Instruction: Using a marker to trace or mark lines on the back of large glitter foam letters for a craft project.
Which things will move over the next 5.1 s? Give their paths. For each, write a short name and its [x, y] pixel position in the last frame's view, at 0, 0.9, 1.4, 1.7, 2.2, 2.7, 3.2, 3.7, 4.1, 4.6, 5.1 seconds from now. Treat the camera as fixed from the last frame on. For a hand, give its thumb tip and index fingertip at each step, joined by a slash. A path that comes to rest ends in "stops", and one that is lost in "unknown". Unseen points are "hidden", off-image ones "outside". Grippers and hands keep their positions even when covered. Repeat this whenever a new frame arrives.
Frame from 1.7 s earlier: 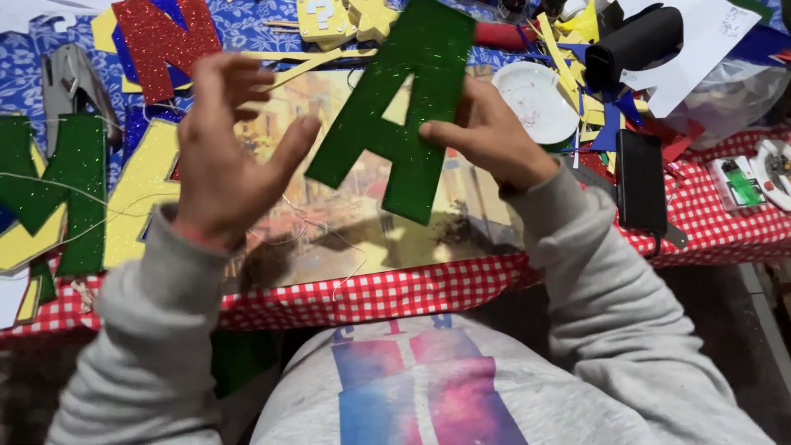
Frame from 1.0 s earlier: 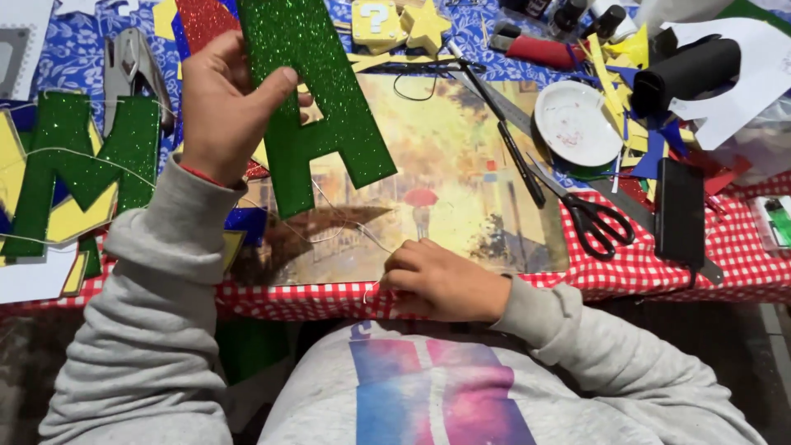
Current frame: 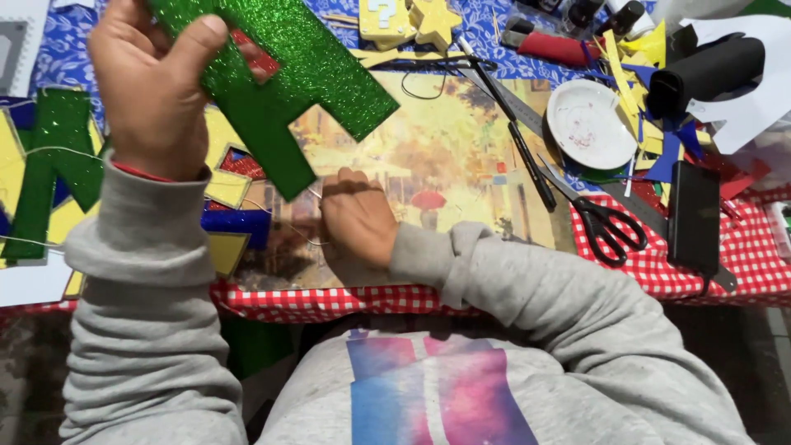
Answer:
green glitter letter A: [278, 80] [366, 145] [399, 164] [424, 155] [458, 143] [451, 138] [462, 135] [469, 135] [482, 179] [475, 187] [479, 158]
white string with needle: [303, 222] [183, 192] [186, 200] [198, 201] [395, 230] [396, 228] [398, 225] [398, 224] [392, 214] [388, 204] [399, 238]
left hand: [216, 23]/outside [326, 156]/[327, 146] [347, 201]/[346, 178] [355, 203]/[356, 196] [377, 197]/[376, 185] [378, 196]/[376, 188] [380, 199]/[374, 190] [384, 200]/[379, 187] [377, 201]/[383, 184] [368, 210]/[381, 181] [369, 190]/[372, 175]
right hand: [326, 208]/[336, 194] [440, 214]/[431, 219] [477, 185]/[475, 188] [496, 170]/[494, 171] [412, 247]/[408, 244] [412, 244]/[407, 244] [411, 242]/[405, 245] [409, 240]/[404, 241] [407, 232]/[412, 246] [393, 224]/[390, 219] [401, 213]/[390, 216]

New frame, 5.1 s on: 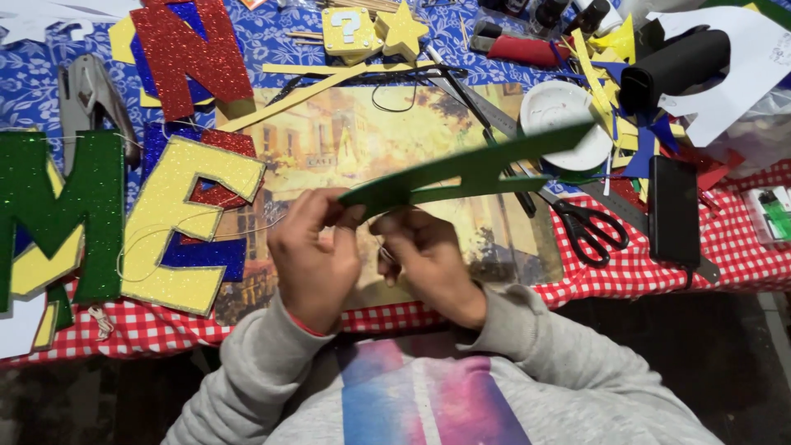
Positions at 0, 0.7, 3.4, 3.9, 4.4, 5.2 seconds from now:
green glitter letter A: [460, 171] [506, 211] [402, 173] [395, 192] [402, 220] [403, 242]
white string with needle: [386, 253] [398, 260] hidden hidden [524, 194] [527, 194]
left hand: [349, 209]/[350, 195] [377, 227]/[382, 220] [316, 122]/[311, 118] [323, 140]/[336, 127] [346, 158]/[351, 149] [368, 169]/[372, 167]
right hand: [387, 228]/[376, 231] [407, 239]/[386, 226] unknown

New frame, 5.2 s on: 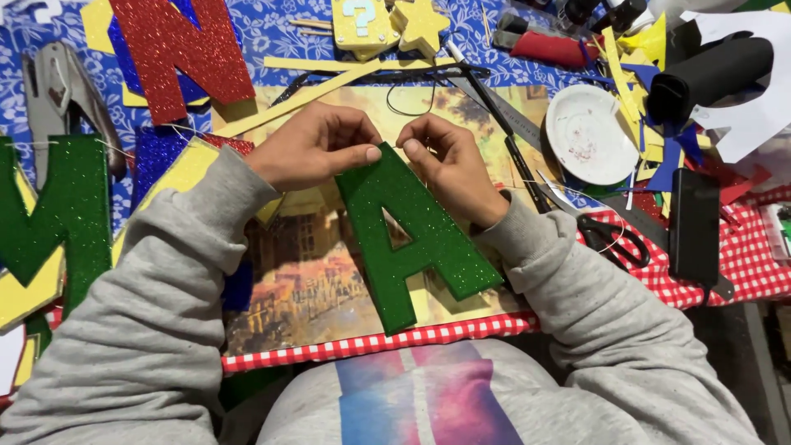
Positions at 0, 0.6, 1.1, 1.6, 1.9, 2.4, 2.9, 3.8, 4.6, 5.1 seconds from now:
green glitter letter A: [410, 235] [405, 242] [393, 253] [386, 247] [386, 248] [400, 243] [390, 248] [373, 263] [362, 265] [345, 280]
black marker pen: [525, 171] [525, 171] [525, 171] [525, 171] [525, 171] [525, 171] [525, 171] [525, 171] [525, 171] [418, 174]
white string with needle: [544, 188] [538, 185] [539, 182] [536, 180] [536, 180] [540, 184] [546, 187] [540, 191] [559, 203] [412, 199]
left hand: [375, 157]/[380, 155] [378, 163]/[382, 160] [380, 167]/[385, 163] [377, 167]/[382, 164] [376, 167]/[380, 164] [375, 162]/[381, 155] [373, 166]/[375, 162] [366, 176]/[370, 170] [363, 181]/[366, 176] [356, 201]/[358, 196]
right hand: [403, 146]/[401, 147] [398, 148]/[396, 151] [396, 151]/[391, 156] [395, 153]/[392, 159] [394, 152]/[390, 157] [394, 163]/[382, 154] [388, 168]/[382, 171] [376, 209]/[383, 204] [511, 203]/[511, 177] [453, 200]/[461, 188]

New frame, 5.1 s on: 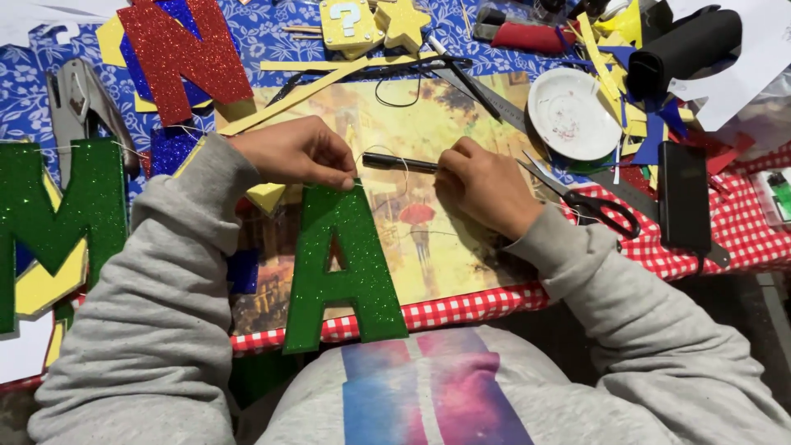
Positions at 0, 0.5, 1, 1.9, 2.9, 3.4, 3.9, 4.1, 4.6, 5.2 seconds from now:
green glitter letter A: [341, 266] [334, 264] [338, 266] [347, 267] [322, 266] [322, 266] [343, 260] [422, 195] [439, 194] [437, 196]
yellow glitter letter E with white back: [260, 195] [260, 195] [260, 195] [260, 195] [260, 195] [260, 195] [203, 224] [290, 196] [316, 200] [320, 214]
black marker pen: [408, 164] [469, 153] [456, 122] stops
white string with needle: [402, 185] [402, 185] [420, 212] [556, 203] [505, 233] [511, 223] [500, 219] [517, 204] [528, 204] [519, 210]
green glitter letter M: [56, 222] [56, 222] [56, 222] [56, 222] [56, 222] [60, 224] outside stops
blue glitter letter L: [171, 148] [171, 148] [171, 148] [171, 148] [171, 148] [171, 148] [171, 148] [171, 148] [182, 219] [152, 208]
red glitter letter P: [223, 139] [223, 139] [223, 139] [223, 139] [223, 139] [223, 139] [223, 139] [223, 139] [229, 160] [189, 178]
left hand: [348, 189]/[350, 186] [343, 187]/[345, 182] [352, 189]/[354, 187] [358, 189]/[359, 182] [312, 155]/[313, 145] [90, 130]/[89, 117] [177, 137]/[171, 122] [180, 130]/[171, 119] [166, 131]/[152, 120] [242, 118]/[233, 57]
right hand: [440, 184]/[448, 172] [498, 174]/[500, 157] [435, 201]/[432, 208] [702, 209]/[685, 225] [607, 233]/[613, 226] [396, 219]/[402, 205] [455, 166]/[452, 169] [506, 115]/[505, 124] [500, 107]/[507, 105] [471, 117]/[472, 118]

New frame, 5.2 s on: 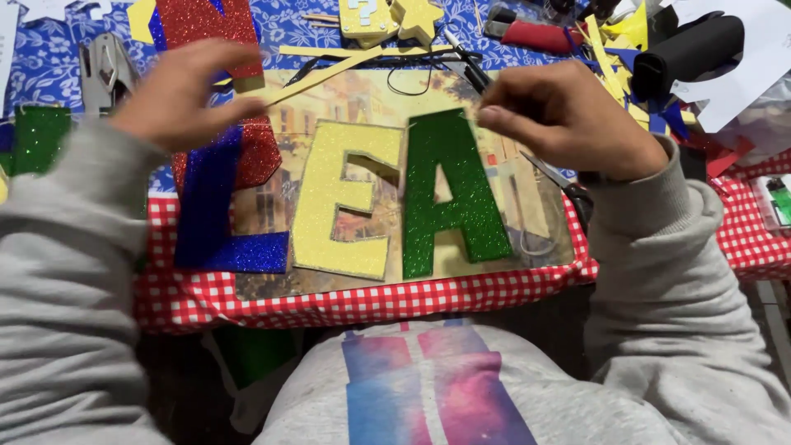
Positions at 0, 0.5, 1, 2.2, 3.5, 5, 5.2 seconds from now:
green glitter letter A: [451, 192] [442, 231] [156, 192] [115, 247] stops
yellow glitter letter E with white back: [344, 200] [321, 234] [208, 209] [160, 270] stops
red glitter letter Ñ: [208, 25] [208, 25] [208, 25] [210, 48] [369, 158] [418, 220] [418, 220]
black marker pen: [477, 79] [477, 79] [477, 79] [477, 79] [477, 79] [443, 227] [494, 277]
white string with needle: [531, 204] [430, 139] [339, 69] [328, 257] [256, 236] stops
left hand: [265, 114]/[260, 57] [373, 176]/[391, 126] [74, 35]/[97, 46] [213, 75]/[166, 48] [328, 245]/[317, 219] [412, 262]/[388, 246] [436, 319]/[415, 316]
right hand: [486, 115]/[487, 117] [422, 115]/[435, 112] [458, 91]/[449, 83] [255, 239]/[240, 211] [420, 194]/[423, 191] [485, 236]/[469, 220] [485, 303]/[474, 288]

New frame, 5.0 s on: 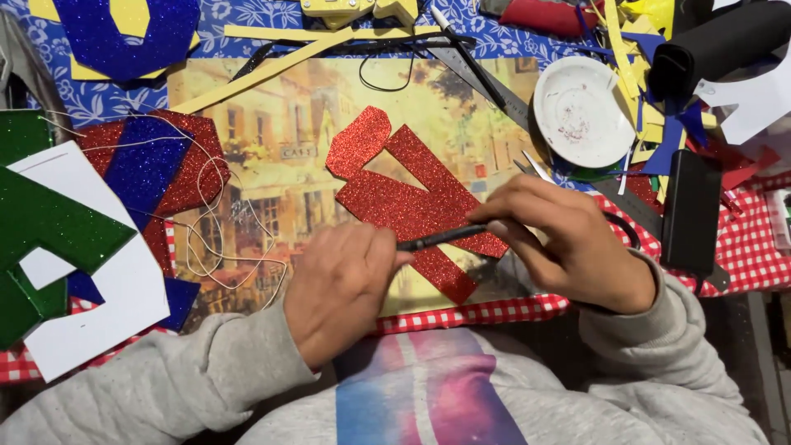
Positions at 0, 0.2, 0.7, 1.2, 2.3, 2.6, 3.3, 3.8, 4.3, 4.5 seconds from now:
red glitter letter Ñ: [414, 204] [414, 204] [414, 204] [436, 250] [441, 243] [440, 243] [439, 244] [433, 231] [423, 219] [423, 219]
black marker pen: [451, 235] [513, 331] [650, 286] [393, 165] [373, 114] [369, 111] [367, 115] [423, 93] [394, 186] [392, 184]
black marker cap: hidden hidden [418, 289] [445, 304] [447, 302] [446, 301] [446, 303] [446, 300] [438, 300] [438, 300]
left hand: [409, 263]/[382, 242] [436, 336]/[412, 329] [405, 311]/[404, 287] [439, 321]/[430, 292] [451, 343]/[427, 296] [450, 343]/[426, 295] [449, 344]/[425, 297] stops
right hand: [497, 236]/[480, 217] [494, 320]/[479, 295] [604, 235]/[601, 218] [392, 192]/[386, 181] [381, 184]/[380, 185] [381, 183]/[381, 186] [383, 186]/[382, 188] [440, 145]/[450, 137] [409, 232]/[414, 225] [403, 236]/[410, 230]

